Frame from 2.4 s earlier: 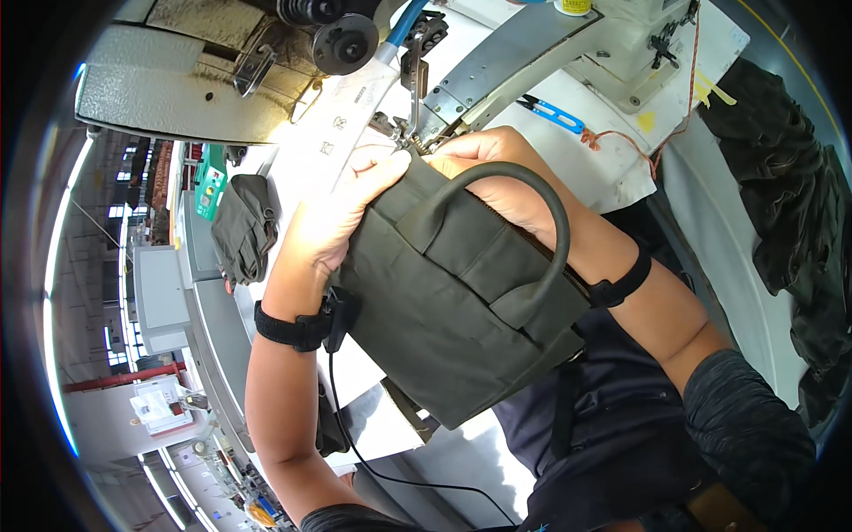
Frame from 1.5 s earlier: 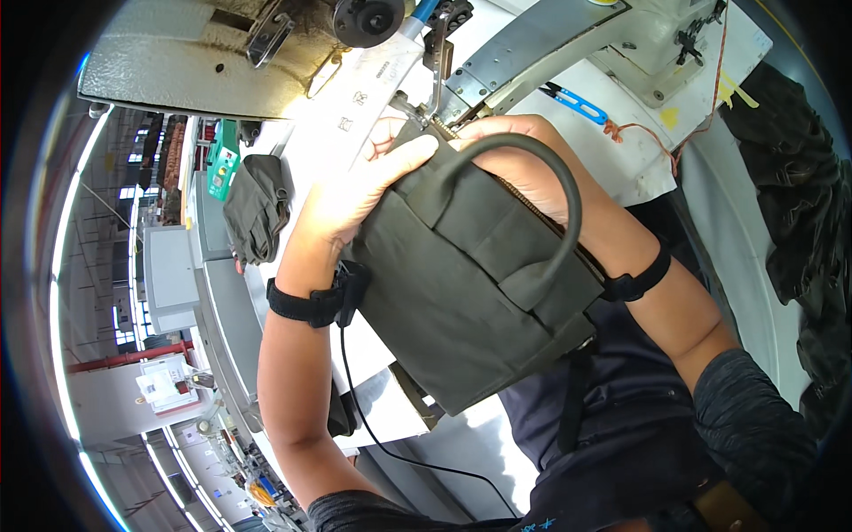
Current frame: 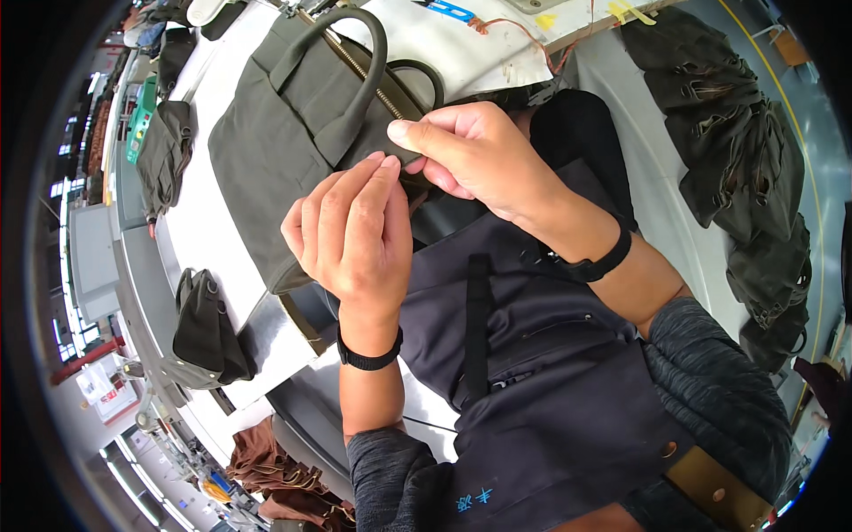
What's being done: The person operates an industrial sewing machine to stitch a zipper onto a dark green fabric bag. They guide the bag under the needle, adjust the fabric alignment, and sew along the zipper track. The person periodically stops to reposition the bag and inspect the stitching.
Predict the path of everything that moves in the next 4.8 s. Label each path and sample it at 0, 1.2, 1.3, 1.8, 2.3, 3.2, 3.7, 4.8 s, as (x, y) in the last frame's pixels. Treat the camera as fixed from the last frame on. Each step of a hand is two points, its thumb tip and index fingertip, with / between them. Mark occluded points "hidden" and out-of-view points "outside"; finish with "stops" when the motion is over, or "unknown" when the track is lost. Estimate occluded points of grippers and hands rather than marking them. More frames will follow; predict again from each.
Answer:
dark green zippered fabric bag: (309, 146) (308, 134) (304, 134) (308, 131) (302, 136) (267, 104) (306, 132) (306, 97)
left hand: (382, 174)/(391, 163) (391, 178)/(394, 170) (392, 180)/(394, 173) (389, 183)/(391, 175) (395, 182)/(394, 175) (397, 141)/(393, 81) (262, 157)/(225, 143) (442, 166)/(337, 94)
right hand: (396, 127)/(409, 167) (400, 138)/(423, 174) (399, 146)/(423, 177) (391, 150)/(412, 176) (389, 149)/(408, 176) (398, 143)/(413, 185) (400, 145)/(420, 193) (403, 129)/(440, 174)

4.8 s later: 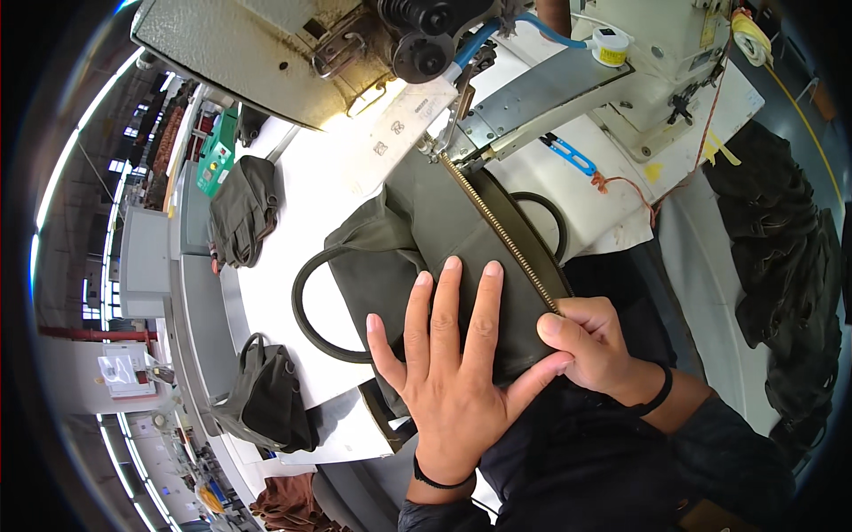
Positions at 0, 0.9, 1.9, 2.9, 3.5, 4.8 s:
dark green zippered fabric bag: (446, 259) (429, 236) (394, 233) (360, 213) (354, 209) (351, 198)
left hand: (570, 358)/(484, 273) (527, 287)/(453, 215) (496, 230)/(435, 173) (462, 216)/(424, 169) (438, 206)/(431, 178) (427, 175)/(423, 164)
right hand: (541, 320)/(564, 358) (510, 272)/(519, 315) (487, 239)/(497, 283) (446, 176)/(474, 217) (460, 173)/(463, 200) (459, 127)/(462, 150)

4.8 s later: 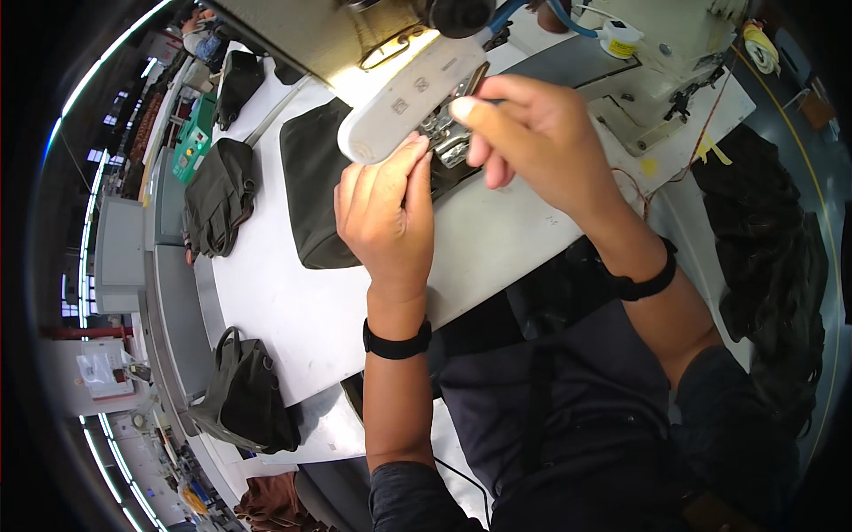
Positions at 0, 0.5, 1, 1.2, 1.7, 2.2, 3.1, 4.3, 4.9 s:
dark green zippered fabric bag: (339, 180) (342, 190) (337, 190) (335, 192) (365, 191) (436, 279) (450, 281) (457, 278) (470, 268)
left hand: (423, 157)/(421, 144) (416, 157)/(417, 144) (416, 150)/(418, 139) (415, 147)/(418, 137) (375, 246)/(362, 231) (405, 151)/(407, 157) (427, 175)/(433, 159) (417, 165)/(409, 157) (431, 168)/(417, 162)
right hand: (465, 105)/(464, 132) (447, 115)/(453, 138) (449, 111)/(451, 131) (450, 113)/(450, 131) (446, 107)/(457, 143) (443, 115)/(443, 133) (473, 177)/(442, 167) (473, 173)/(465, 169) (483, 142)/(470, 116)

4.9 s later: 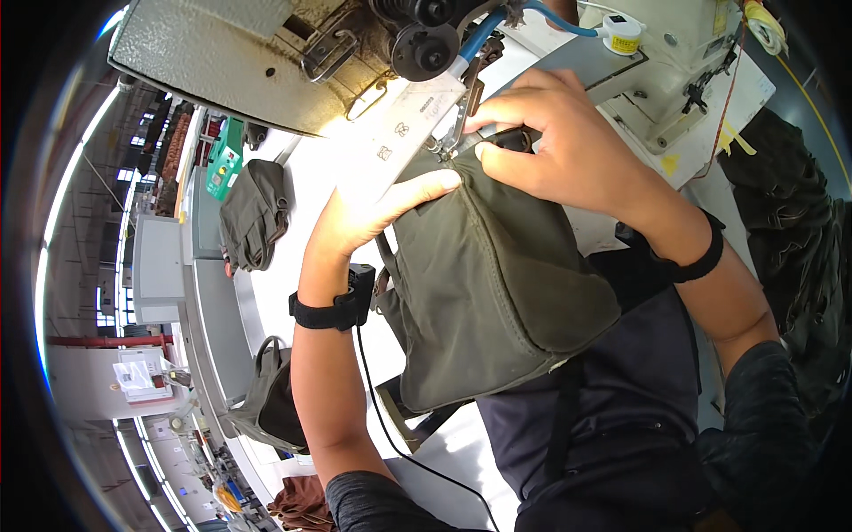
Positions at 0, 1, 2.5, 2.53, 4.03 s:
dark green zippered fabric bag: (490, 279) (488, 271) (408, 210) (406, 210) (397, 218)
left hand: (448, 183)/(435, 177) (448, 172)/(425, 169) (454, 237)/(442, 178) (457, 240)/(444, 178) (476, 226)/(438, 168)
right hand: (492, 156)/(479, 131) (481, 136)/(483, 127) (485, 180)/(501, 218) (486, 179)/(503, 219) (484, 169)/(476, 198)

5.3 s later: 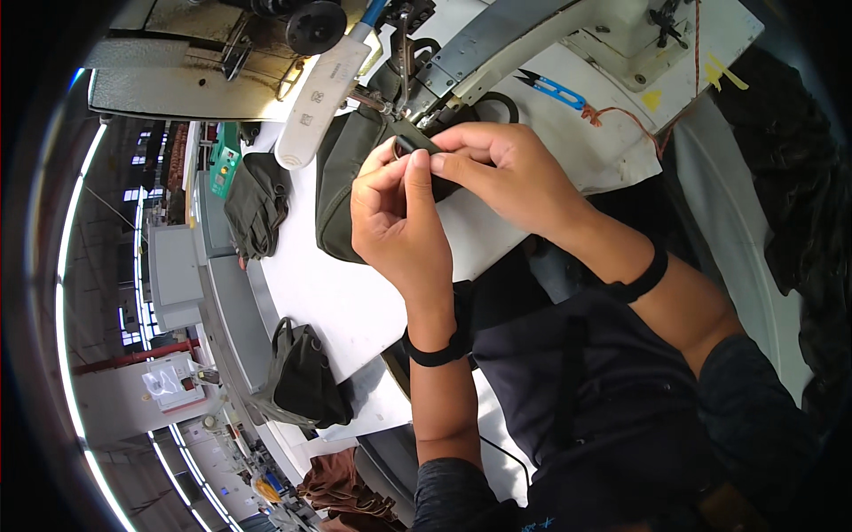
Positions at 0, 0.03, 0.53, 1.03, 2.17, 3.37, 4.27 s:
dark green zippered fabric bag: (366, 180) (364, 182) (358, 186) (355, 178) (374, 162) (334, 173) (343, 164)
left hand: (420, 160)/(409, 159) (419, 160)/(410, 160) (422, 157)/(422, 180) (406, 142)/(412, 166) (390, 138)/(385, 142) (424, 187)/(402, 130) (403, 185)/(405, 134)
right hand: (437, 160)/(427, 153) (437, 159)/(427, 156) (446, 159)/(433, 160) (436, 146)/(429, 150) (452, 157)/(449, 153) (432, 115)/(466, 141) (429, 69)/(423, 76)

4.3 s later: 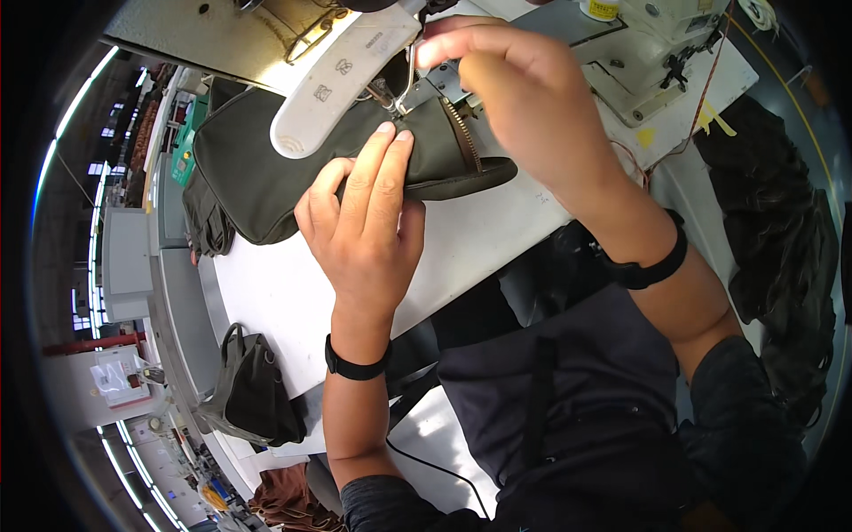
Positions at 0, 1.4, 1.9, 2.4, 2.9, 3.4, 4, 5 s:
dark green zippered fabric bag: (326, 162) (320, 165) (313, 163) (314, 161) (300, 164) (321, 175) (396, 117) (396, 112)
left hand: (388, 195)/(404, 138) (399, 194)/(413, 136) (403, 191)/(421, 130) (402, 197)/(411, 135) (403, 198)/(411, 138) (464, 232)/(411, 166) (395, 155)/(377, 117) (405, 173)/(407, 153)
right hand: (451, 70)/(440, 77) (437, 107)/(450, 96) (435, 107)/(447, 90) (434, 103)/(447, 94) (436, 102)/(450, 95) (433, 106)/(442, 98) (444, 122)/(449, 120) (448, 149)/(428, 152)

